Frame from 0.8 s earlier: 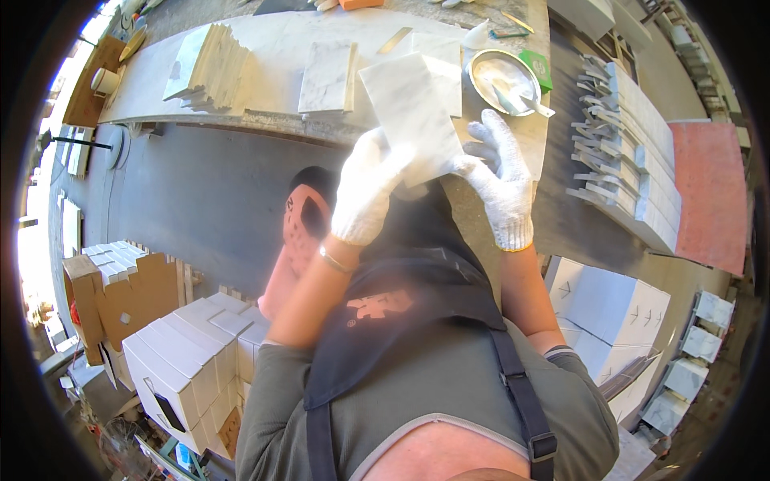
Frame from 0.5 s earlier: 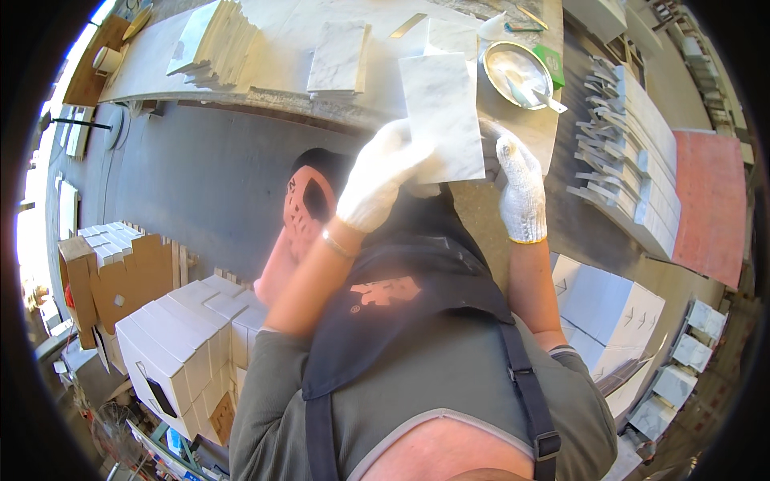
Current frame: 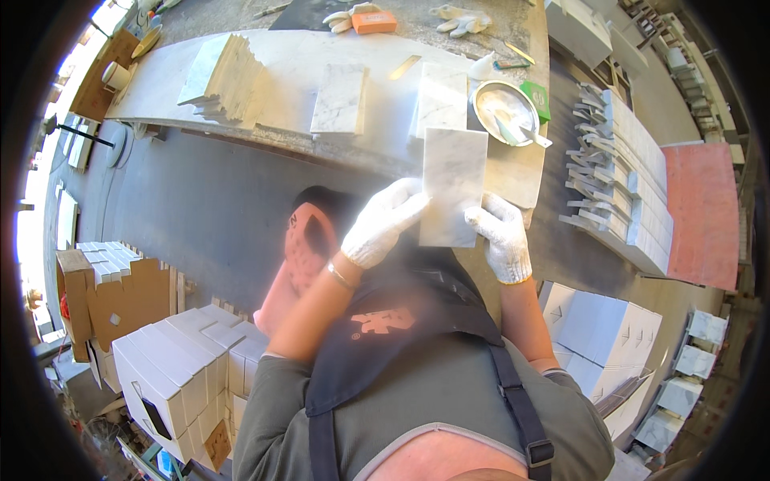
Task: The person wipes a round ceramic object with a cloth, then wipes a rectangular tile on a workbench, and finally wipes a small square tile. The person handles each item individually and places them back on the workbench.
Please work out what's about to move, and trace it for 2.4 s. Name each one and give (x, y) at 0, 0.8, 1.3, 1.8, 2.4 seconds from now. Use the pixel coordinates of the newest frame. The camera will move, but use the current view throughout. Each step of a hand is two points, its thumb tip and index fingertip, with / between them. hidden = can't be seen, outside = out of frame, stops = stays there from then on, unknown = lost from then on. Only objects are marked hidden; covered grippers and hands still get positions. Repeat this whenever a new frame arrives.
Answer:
rectangular white marble tile: (452, 188) (386, 152) (338, 94) stops
left hand: (429, 197)/(434, 194) (361, 149)/(366, 144) (326, 86)/(312, 79) (456, 115)/(462, 86) (412, 112)/(392, 89)
right hand: (472, 211)/(457, 195) (468, 201)/(457, 193) (483, 188)/(472, 185) (479, 190)/(469, 186) (480, 184)/(468, 180)

